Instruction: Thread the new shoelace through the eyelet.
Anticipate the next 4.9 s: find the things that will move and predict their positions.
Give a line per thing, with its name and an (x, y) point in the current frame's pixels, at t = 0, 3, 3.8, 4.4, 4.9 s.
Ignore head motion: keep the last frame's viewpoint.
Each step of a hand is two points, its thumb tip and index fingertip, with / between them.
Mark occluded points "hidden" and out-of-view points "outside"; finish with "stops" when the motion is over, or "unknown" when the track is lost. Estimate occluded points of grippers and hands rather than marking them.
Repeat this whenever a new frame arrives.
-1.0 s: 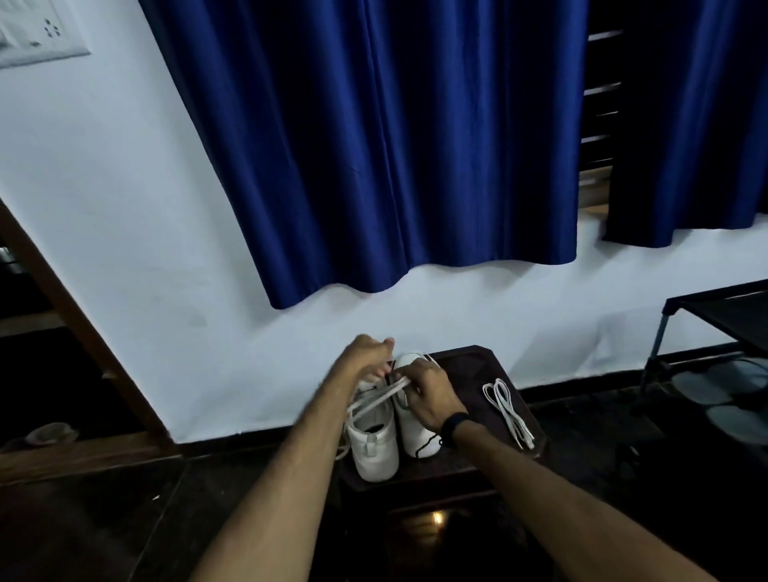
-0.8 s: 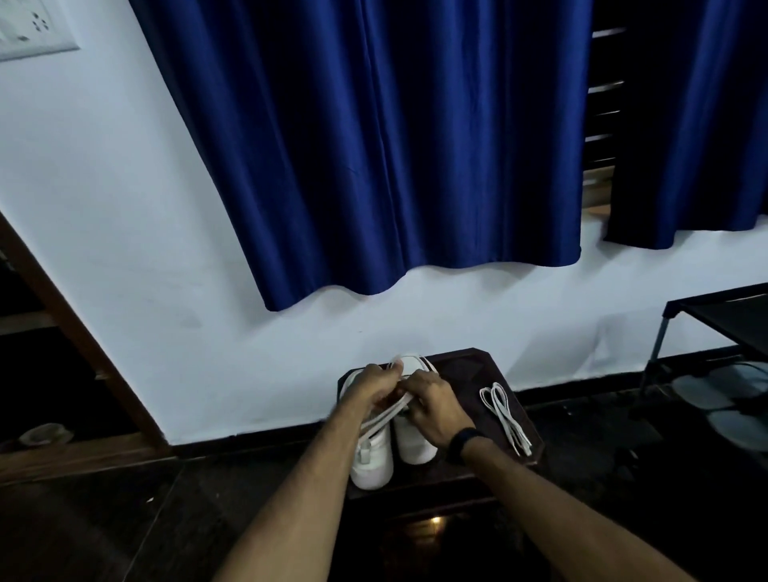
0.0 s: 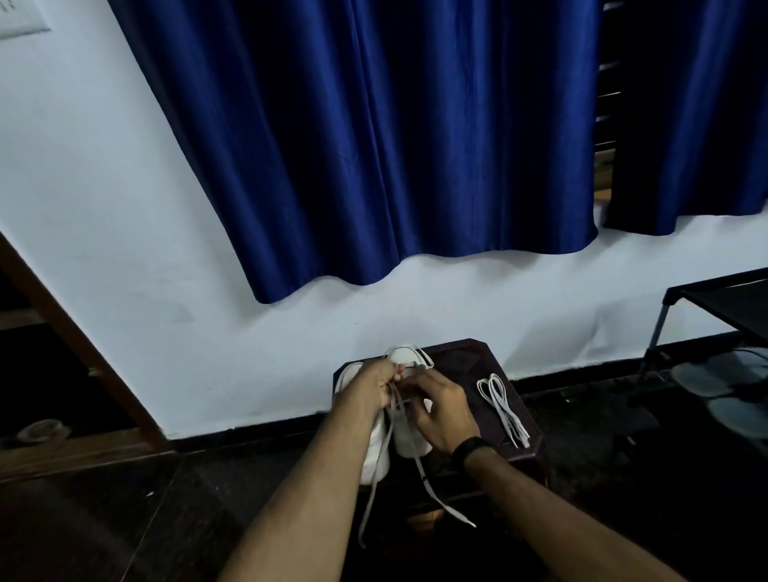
white shoelace: (397, 402) (392, 497) (387, 461) (383, 457) (398, 487)
white sneaker: (409, 414) (415, 399) (410, 412) (408, 419) (415, 416)
left hand: (393, 374)/(405, 371) (424, 391)/(425, 397) (401, 352)/(412, 372) (394, 363)/(403, 386) (408, 378)/(408, 393)
right hand: (421, 400)/(402, 385) (433, 339)/(432, 339) (427, 374)/(433, 371) (420, 374)/(430, 371) (410, 351)/(426, 362)

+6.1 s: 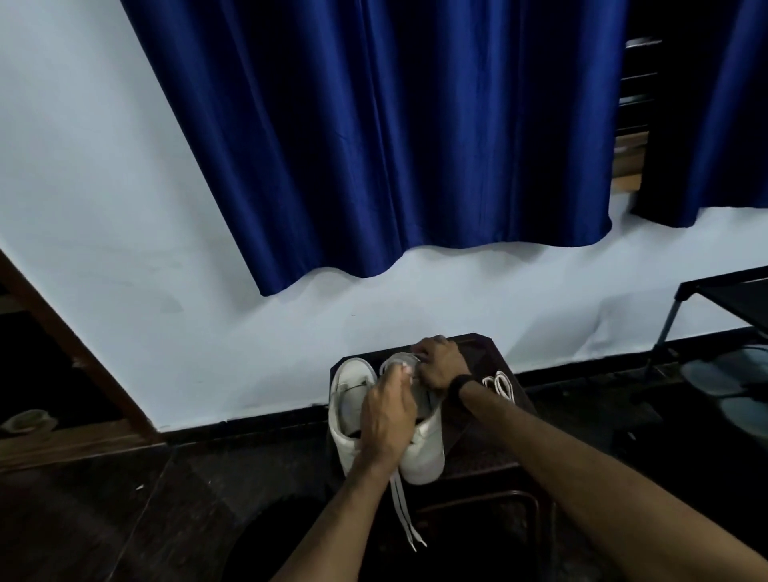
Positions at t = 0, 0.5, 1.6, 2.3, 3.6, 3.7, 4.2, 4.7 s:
white shoelace: (397, 492) (383, 439) (394, 410) (431, 425) (431, 398) (446, 409) (465, 422) (446, 455)
white sneaker: (420, 422) (414, 425) (428, 403) stops
left hand: (406, 368)/(405, 379) (374, 308)/(388, 330) (415, 315)/(425, 335) (405, 365)/(404, 373) (397, 355)/(394, 375) (425, 362)/(415, 379) (395, 346)/(392, 367) (397, 362)/(404, 359)
right hand: (415, 363)/(415, 358) (420, 379)/(434, 371) (441, 312)/(409, 350) (437, 360)/(435, 376) (450, 366)/(462, 353) (423, 352)/(416, 353) (443, 345)/(439, 355) (400, 339)/(392, 339)

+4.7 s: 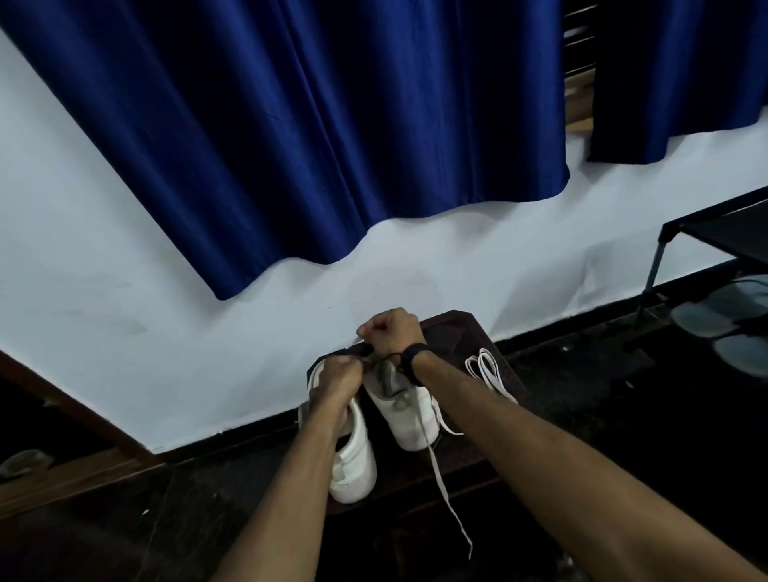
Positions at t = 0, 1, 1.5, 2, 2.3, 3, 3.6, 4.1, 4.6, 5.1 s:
white shoelace: (432, 450) (434, 457) (436, 454) (435, 455) (435, 453) (436, 447) (435, 444) (384, 357) (354, 355) (390, 353)
left hand: (368, 359)/(376, 355) (367, 375)/(380, 363) (368, 371)/(379, 361) (372, 363)/(385, 362) (375, 358)/(375, 358) (353, 352)/(362, 339) (289, 339)/(299, 326) (376, 364)/(383, 354) (251, 367)/(246, 361) (368, 364)/(381, 361)
right hand: (369, 333)/(360, 335) (392, 347)/(386, 346) (391, 346)/(389, 343) (387, 347)/(386, 345) (391, 346)/(387, 345) (387, 354)/(387, 350) (375, 375)/(398, 339) (376, 393)/(413, 352) stops

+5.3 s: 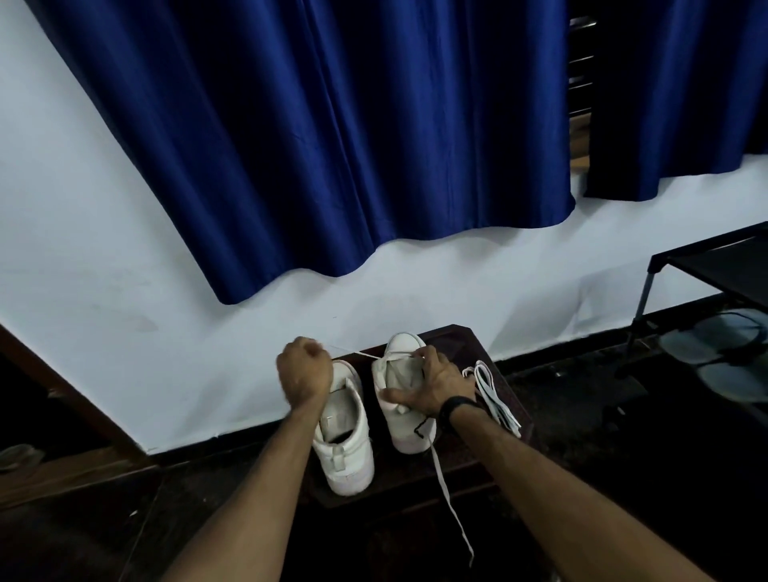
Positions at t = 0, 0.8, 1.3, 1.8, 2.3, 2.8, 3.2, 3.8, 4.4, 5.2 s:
white shoelace: (370, 356) (439, 426) (399, 363) (377, 363) (404, 363) (403, 353) (339, 389) stops
left hand: (312, 353)/(320, 349) (395, 364)/(408, 342) (354, 342)/(351, 321) (355, 375)/(359, 381) (401, 351)/(402, 375) (384, 334)/(383, 339) (394, 355)/(396, 347) (408, 353)/(407, 353) (408, 349)/(407, 350) (412, 347)/(408, 348)
right hand: (380, 394)/(416, 358) (404, 346)/(406, 364) (412, 338)/(418, 363) (425, 349)/(417, 368) (403, 361)/(406, 369) (407, 356)/(416, 356) (427, 351)/(425, 353) (417, 356)/(420, 362) (415, 352)/(419, 361) (423, 344)/(420, 359)

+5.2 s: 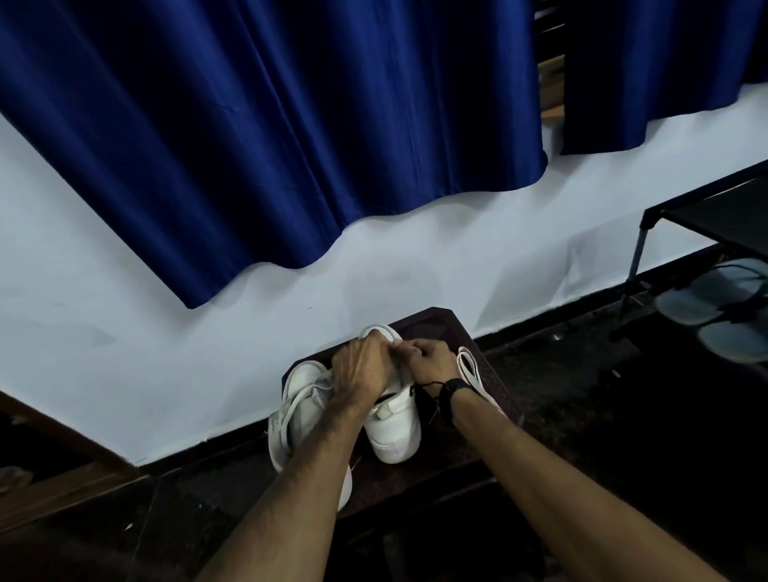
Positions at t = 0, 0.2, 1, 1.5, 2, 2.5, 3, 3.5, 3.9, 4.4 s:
white shoelace: (306, 391) (304, 390) (305, 394) (304, 395) (416, 342) (376, 351) (405, 349) (416, 327) (410, 353) (404, 313)
white sneaker: (391, 400) (391, 399) (391, 398) (393, 399) (392, 397) (389, 397) (390, 397) (389, 398) (389, 397) (382, 424)
left hand: (384, 341)/(381, 342) (390, 339)/(382, 344) (383, 343)/(380, 340) (381, 351)/(384, 353) (378, 359)/(368, 341) (360, 380)/(341, 346) (358, 378)/(341, 355) (357, 369)/(345, 362) (353, 371)/(343, 362) (386, 288)/(418, 305)
right hand: (396, 336)/(396, 353) (402, 339)/(396, 347) (399, 349)/(404, 351) (399, 343)/(398, 345) (469, 263)/(470, 285) (409, 344)/(402, 345) (424, 328)/(438, 316) (448, 290)/(449, 303) (412, 311)/(419, 333) (379, 246)/(362, 250)

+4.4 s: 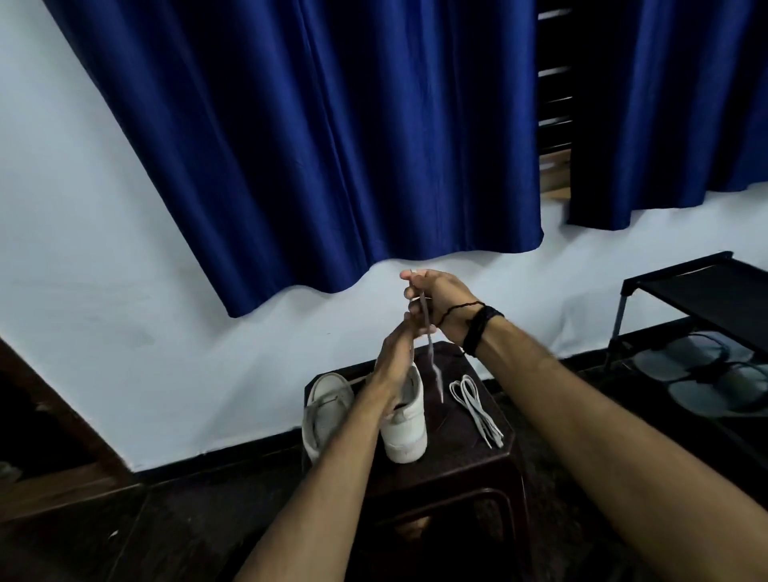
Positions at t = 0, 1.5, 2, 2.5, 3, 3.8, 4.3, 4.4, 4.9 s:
white shoelace: (428, 330) (445, 373) (452, 377) (441, 373) (441, 371) (318, 399) (355, 389) (351, 380) (320, 351)
left hand: (418, 309)/(440, 325) (381, 376)/(378, 386) (364, 385)/(368, 383) (369, 380)/(368, 383) (371, 390)/(378, 387) (268, 414)/(255, 418) (356, 384)/(360, 381) (357, 381)/(355, 384) (326, 323)/(335, 330)
right hand: (414, 278)/(403, 280) (392, 356)/(380, 356) (401, 357)/(394, 358) (385, 363)/(378, 365) (384, 366)/(380, 367) (397, 373)/(393, 360) (399, 377)/(391, 362) (399, 377)/(391, 363) (361, 351)/(364, 366)

